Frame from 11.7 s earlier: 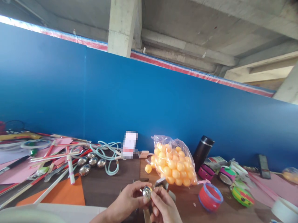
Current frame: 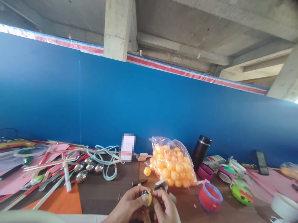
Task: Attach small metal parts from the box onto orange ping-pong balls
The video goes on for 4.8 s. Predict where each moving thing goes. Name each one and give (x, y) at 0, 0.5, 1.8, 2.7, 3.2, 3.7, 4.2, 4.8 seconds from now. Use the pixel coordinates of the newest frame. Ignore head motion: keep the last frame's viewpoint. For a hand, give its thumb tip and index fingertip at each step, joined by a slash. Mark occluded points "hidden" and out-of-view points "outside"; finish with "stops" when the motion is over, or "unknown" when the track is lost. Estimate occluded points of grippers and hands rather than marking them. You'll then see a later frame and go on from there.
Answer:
left hand: (147, 194)/(150, 192) (147, 193)/(149, 192) (147, 194)/(150, 193) (146, 194)/(149, 192) (146, 194)/(150, 192) (147, 196)/(150, 194) (148, 197)/(149, 189) (149, 202)/(150, 188)
right hand: (153, 195)/(152, 197) (152, 195)/(151, 197) (151, 198)/(151, 197) (149, 196)/(152, 204) (149, 199)/(152, 205) (148, 198)/(151, 200) (156, 192)/(156, 196) (153, 194)/(153, 199)

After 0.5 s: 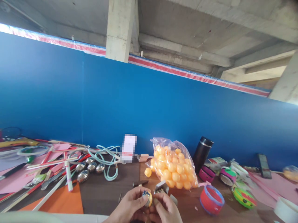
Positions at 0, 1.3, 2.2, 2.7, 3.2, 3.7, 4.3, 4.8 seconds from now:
left hand: (148, 195)/(151, 194) (148, 195)/(151, 194) (147, 195)/(150, 194) (147, 195)/(151, 194) (148, 197)/(151, 196) (149, 198)/(151, 190) (151, 204)/(151, 190) (153, 204)/(152, 189)
right hand: (153, 196)/(152, 199) (152, 199)/(152, 198) (150, 197)/(153, 205) (150, 200)/(153, 206) (149, 200)/(152, 201) (157, 193)/(157, 198) (154, 195)/(154, 200) (155, 195)/(154, 202)

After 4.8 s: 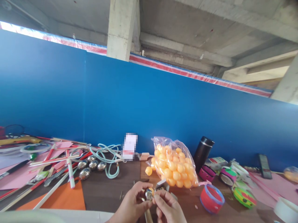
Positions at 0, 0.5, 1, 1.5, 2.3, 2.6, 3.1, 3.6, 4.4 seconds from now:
left hand: (154, 202)/(153, 187) (153, 200)/(152, 190) (152, 199)/(153, 187) (152, 201)/(152, 186) (152, 203)/(152, 187) (152, 203)/(152, 187) (151, 205)/(153, 188) stops

